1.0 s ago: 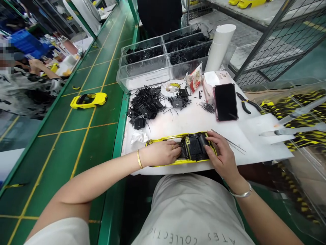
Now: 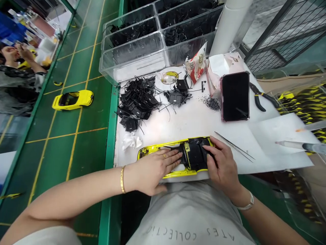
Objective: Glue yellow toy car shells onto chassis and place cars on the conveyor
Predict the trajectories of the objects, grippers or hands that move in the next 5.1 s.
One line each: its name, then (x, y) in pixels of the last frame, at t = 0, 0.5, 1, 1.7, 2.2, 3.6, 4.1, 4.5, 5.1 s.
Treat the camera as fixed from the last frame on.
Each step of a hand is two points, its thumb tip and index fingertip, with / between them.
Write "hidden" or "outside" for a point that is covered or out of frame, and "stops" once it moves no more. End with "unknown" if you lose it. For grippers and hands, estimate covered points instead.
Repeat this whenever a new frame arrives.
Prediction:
yellow toy car shell: (177, 157) (175, 160) (172, 160) (174, 162) (174, 162) (166, 164) (168, 170) (174, 166) (169, 180)
black plastic insert with thin arms: (178, 157) (178, 161) (177, 160) (177, 176) hidden hidden (170, 163) (176, 157) (175, 164)
small yellow and black car part: hidden hidden hidden outside (138, 205) (145, 164) (156, 188) (165, 184) (163, 191)
left hand: (168, 188)/(182, 162) (164, 185)/(178, 166) (172, 184)/(185, 166) outside/(245, 215) (136, 215)/(154, 198) (138, 165)/(143, 168) (144, 187)/(146, 194) (160, 176)/(160, 174) (144, 192)/(162, 173)
right hand: (208, 156)/(204, 146) (238, 173)/(243, 161) outside outside/(246, 241) (144, 210)/(126, 197) (153, 168)/(146, 161) (176, 197)/(169, 194) (176, 184)/(183, 199) (173, 191)/(183, 202)

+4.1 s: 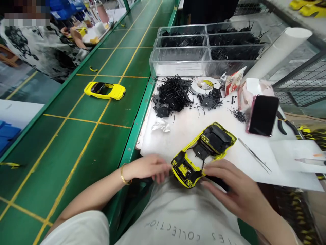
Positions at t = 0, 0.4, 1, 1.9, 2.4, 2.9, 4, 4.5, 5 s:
yellow toy car shell: (203, 154) (203, 155) (207, 161) (34, 157) (36, 162) stops
yellow toy car shell: (104, 91) (104, 91) (104, 91) (104, 91) (104, 91) (104, 107) (198, 160) (199, 157) (201, 157)
left hand: (174, 165)/(169, 174) (186, 161)/(184, 161) (182, 165)/(193, 157) (85, 136)/(68, 143) (107, 112)/(100, 110) (123, 109)/(114, 107) (212, 113)/(204, 122) (204, 113)/(204, 118) (210, 113)/(208, 118)
right hand: (206, 179)/(201, 174) (197, 174)/(200, 190) (198, 176)/(200, 191) unknown

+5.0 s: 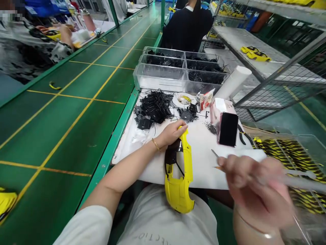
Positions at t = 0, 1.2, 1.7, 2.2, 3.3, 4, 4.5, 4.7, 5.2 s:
yellow toy car shell: (178, 169) (178, 167) (180, 169) (180, 171) (182, 152) (183, 157) (179, 162) (178, 161) (178, 159)
glue syringe with orange tip: (273, 178) (218, 144) (261, 153) (292, 160) stops
metal tweezers: (216, 154) (216, 154) (216, 154) (216, 154) (225, 130) (229, 130) (212, 125) (211, 126) (211, 130)
right hand: (244, 172)/(246, 171) (241, 133)/(211, 145) unknown

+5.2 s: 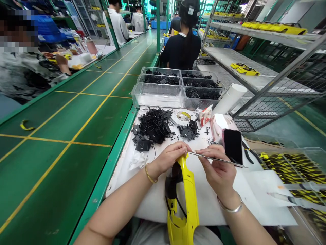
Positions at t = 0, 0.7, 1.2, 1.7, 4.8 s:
yellow toy car shell: (182, 201) (183, 201) (187, 210) (188, 212) (174, 196)
glue syringe with clear tip: (303, 202) (303, 202) (303, 202) (303, 202) (193, 188)
metal tweezers: (217, 159) (217, 157) (230, 201) (228, 202) (239, 203)
left hand: (189, 147)/(191, 153) (188, 148)/(190, 153) (191, 176)/(196, 174) (192, 183)/(192, 173) unknown
right hand: (200, 156)/(202, 154) (201, 155)/(203, 153) (212, 195)/(218, 194) (208, 195)/(213, 196) (198, 182)/(190, 192)

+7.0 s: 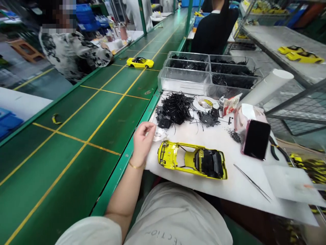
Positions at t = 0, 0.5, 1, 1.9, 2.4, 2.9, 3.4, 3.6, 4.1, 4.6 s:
black plastic insert with thin arms: (164, 122) (165, 119) (174, 123) (217, 174) (193, 159) stops
left hand: (156, 126)/(156, 127) (168, 128)/(163, 119) (175, 120)/(170, 113) (201, 186)/(216, 188) (190, 166)/(192, 166) unknown

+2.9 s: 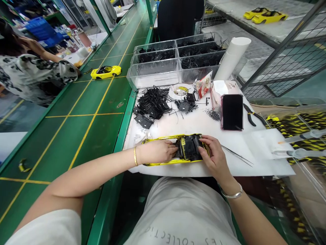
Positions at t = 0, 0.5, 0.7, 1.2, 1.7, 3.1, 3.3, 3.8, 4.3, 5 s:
small yellow and black car part: hidden hidden hidden hidden hidden (233, 209) (187, 188) (158, 155) (151, 158) (152, 160)
right hand: (200, 147)/(199, 141) (200, 149)/(200, 142) (199, 150)/(199, 141) (200, 150)/(200, 143) (198, 152)/(200, 138) (259, 228)/(234, 213) (200, 197)/(188, 191) (161, 161)/(154, 145) (157, 161)/(149, 150) (157, 162)/(149, 155)

